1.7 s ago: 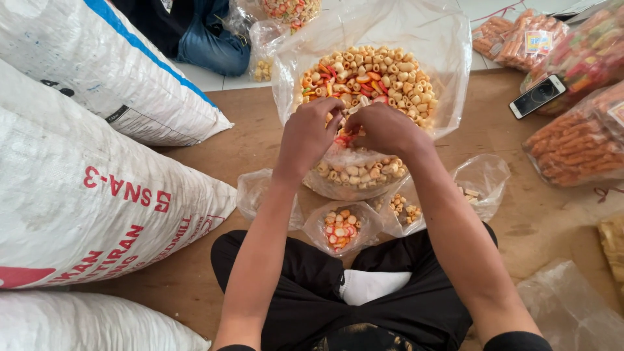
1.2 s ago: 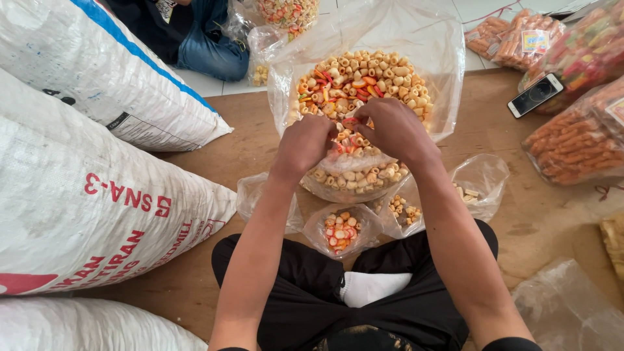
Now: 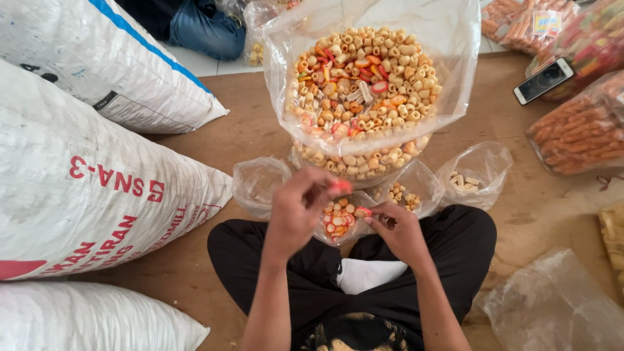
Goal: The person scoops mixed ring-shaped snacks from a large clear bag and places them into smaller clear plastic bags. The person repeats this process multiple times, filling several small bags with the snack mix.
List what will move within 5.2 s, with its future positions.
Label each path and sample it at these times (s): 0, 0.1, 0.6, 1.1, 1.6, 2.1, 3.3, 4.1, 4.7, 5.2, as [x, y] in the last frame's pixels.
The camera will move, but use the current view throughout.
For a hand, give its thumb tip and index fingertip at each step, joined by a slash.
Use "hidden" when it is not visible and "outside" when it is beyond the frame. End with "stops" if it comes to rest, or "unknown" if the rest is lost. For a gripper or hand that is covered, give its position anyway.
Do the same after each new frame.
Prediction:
red and white round cracker: [341, 186] [335, 207] [325, 215] [311, 247] [305, 244] hidden hidden hidden hidden hidden
red and white round cracker: [363, 212] [359, 214] [348, 216] hidden hidden hidden hidden hidden hidden hidden
left hand: [343, 191]/[340, 184] [337, 207]/[335, 203] [328, 216]/[326, 213] [317, 218]/[317, 209] [288, 245]/[291, 239] [288, 255]/[289, 249] [338, 221]/[336, 216] [376, 127]/[381, 116] [380, 122]/[378, 117] [395, 145]/[384, 138]
right hand: [367, 221]/[368, 215] [360, 221]/[362, 215] [351, 219]/[351, 217] [352, 219]/[350, 210] [312, 254]/[311, 247] [307, 258]/[308, 250] [354, 223]/[353, 217] [391, 111]/[389, 102] [390, 115]/[391, 110] [413, 145]/[416, 128]

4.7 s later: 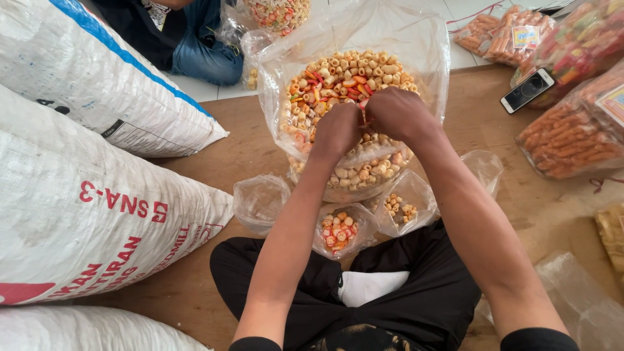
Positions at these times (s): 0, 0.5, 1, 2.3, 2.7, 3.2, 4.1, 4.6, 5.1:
small tan snack puff: hidden [363, 153] [398, 225] hidden hidden hidden hidden hidden hidden
small tan snack puff: hidden [401, 145] [408, 221] hidden hidden hidden hidden hidden hidden
small orange snack puff: hidden hidden hidden hidden hidden hidden hidden [349, 186] [400, 222]
small orange snack puff: hidden hidden hidden hidden hidden hidden hidden [393, 184] [417, 219]
left hand: [365, 135]/[363, 130] [371, 153]/[363, 148] [403, 234]/[401, 228] [357, 149]/[359, 139] [327, 137]/[332, 128] [326, 136]/[331, 136] [328, 122]/[324, 118] [349, 196]/[344, 184] [403, 227]/[400, 218]
right hand: [373, 127]/[374, 124] [389, 153]/[389, 138] [409, 226]/[408, 215] [377, 139]/[376, 129] [348, 138]/[348, 137] [346, 145]/[346, 139] [341, 144]/[348, 145] [390, 192]/[395, 182] [417, 222]/[419, 216]

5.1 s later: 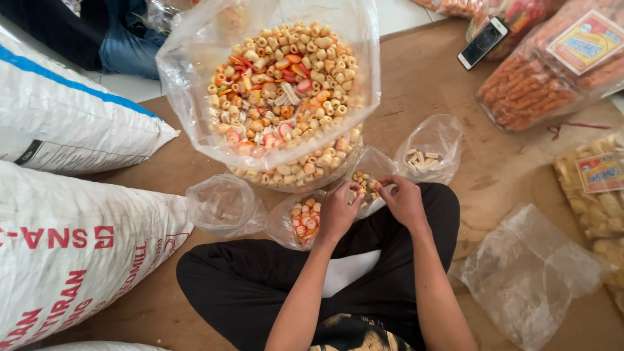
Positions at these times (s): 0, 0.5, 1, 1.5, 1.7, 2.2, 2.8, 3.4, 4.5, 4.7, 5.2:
white stick cracker: hidden hidden hidden hidden hidden hidden hidden [364, 163] [415, 161] hidden hidden
white stick cracker: hidden hidden hidden hidden hidden [297, 76] [288, 64] [400, 149] [443, 167] hidden hidden
left hand: [363, 197]/[359, 189] [366, 194]/[364, 186] [353, 198]/[353, 187] [236, 163]/[237, 149] [236, 152]/[237, 138] [281, 91]/[287, 91] [274, 76]/[280, 87] [359, 174]/[359, 160] [422, 159]/[419, 157] [418, 164]/[423, 157] [332, 170]/[338, 156]
right hand: [378, 189]/[380, 182] [384, 182]/[386, 173] [393, 155]/[394, 141] [285, 90]/[286, 82] [295, 89]/[295, 83] [298, 84]/[300, 73] [292, 66]/[288, 56] [398, 155]/[405, 141] [439, 163]/[442, 154] [444, 165]/[448, 156] [389, 119]/[394, 99]

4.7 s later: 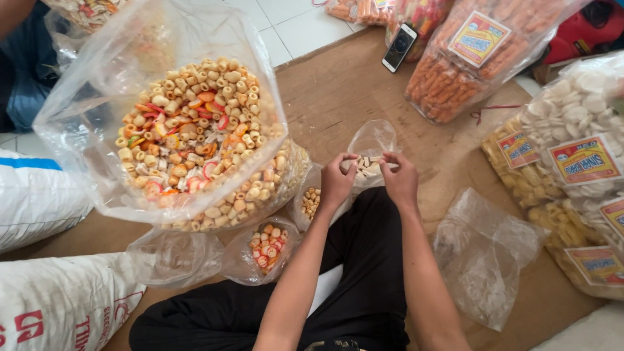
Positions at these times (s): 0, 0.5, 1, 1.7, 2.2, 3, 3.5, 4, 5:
white stick cracker: hidden hidden hidden hidden hidden [179, 121] [153, 133] [291, 200] [318, 192]
small orange snack puff: hidden hidden hidden hidden hidden hidden [193, 119] [311, 190] hidden
left hand: [355, 165]/[358, 157] [253, 188]/[255, 174] [187, 142]/[191, 146] [196, 140]/[204, 138] [199, 139]/[203, 136] [175, 132]/[171, 126] [154, 143]/[146, 136] [290, 210]/[284, 204] [317, 200]/[313, 194]
right hand: [381, 161]/[383, 152] [295, 131]/[295, 113] [224, 126]/[216, 131] [215, 127]/[212, 124] [210, 126]/[203, 122] [217, 131]/[217, 129] [199, 126]/[192, 115] [310, 196]/[308, 187] [333, 190]/[325, 181]

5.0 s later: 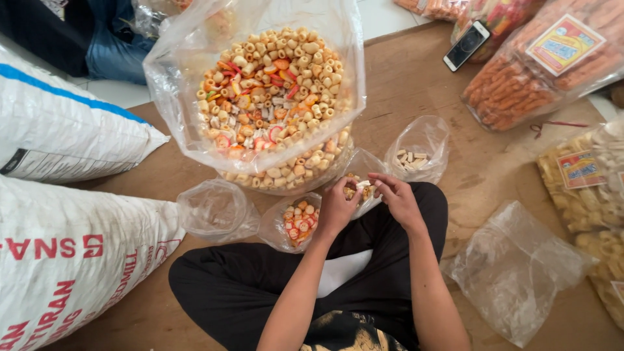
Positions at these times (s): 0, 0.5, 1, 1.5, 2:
white stick cracker: [363, 184] [403, 172] [418, 167] hidden hidden
left hand: [361, 192]/[357, 185] [398, 180]/[393, 173] [416, 178]/[414, 167] [406, 170]/[408, 157] [246, 100]/[248, 88]
right hand: [378, 185]/[371, 174] [413, 168]/[411, 165] [428, 158]/[429, 153] [429, 129]/[427, 123] [284, 98]/[284, 98]

